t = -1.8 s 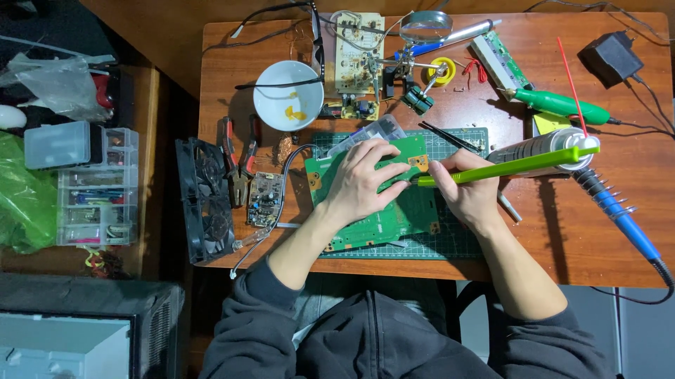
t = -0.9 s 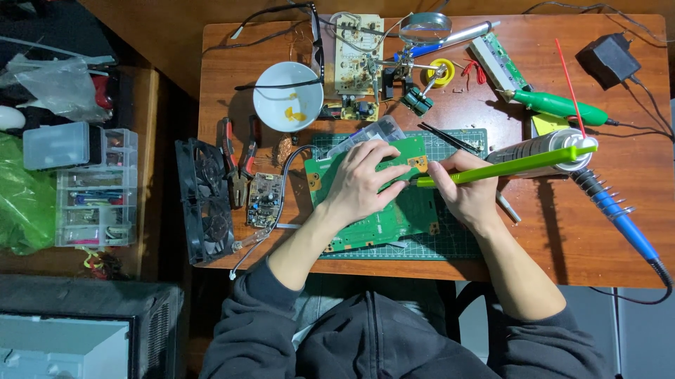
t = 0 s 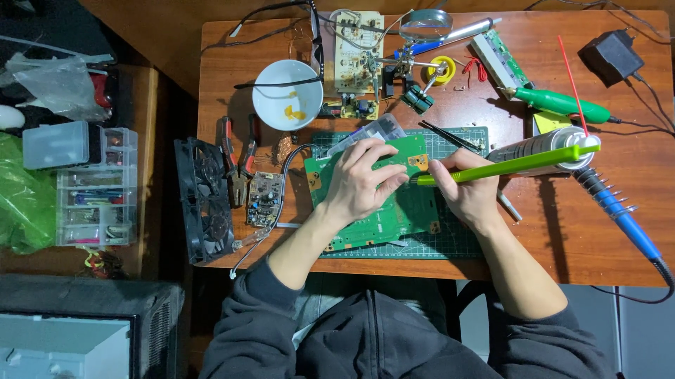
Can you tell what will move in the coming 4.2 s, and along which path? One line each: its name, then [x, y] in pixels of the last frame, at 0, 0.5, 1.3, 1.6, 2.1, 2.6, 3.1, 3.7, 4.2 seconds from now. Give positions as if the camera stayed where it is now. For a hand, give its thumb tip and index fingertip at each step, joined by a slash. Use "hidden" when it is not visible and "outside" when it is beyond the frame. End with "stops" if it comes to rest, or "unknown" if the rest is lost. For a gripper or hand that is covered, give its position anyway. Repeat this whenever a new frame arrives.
lime green utility knife: [502, 167] [513, 176] [494, 189] [499, 182] [499, 178] [499, 175] [497, 180] [501, 177] [498, 182]
left hand: [405, 177]/[403, 170] [398, 169]/[401, 154] [387, 158]/[388, 153] stops
right hand: [432, 160]/[436, 175] [429, 166]/[430, 171] [421, 170]/[423, 174] [426, 166]/[427, 169] stops

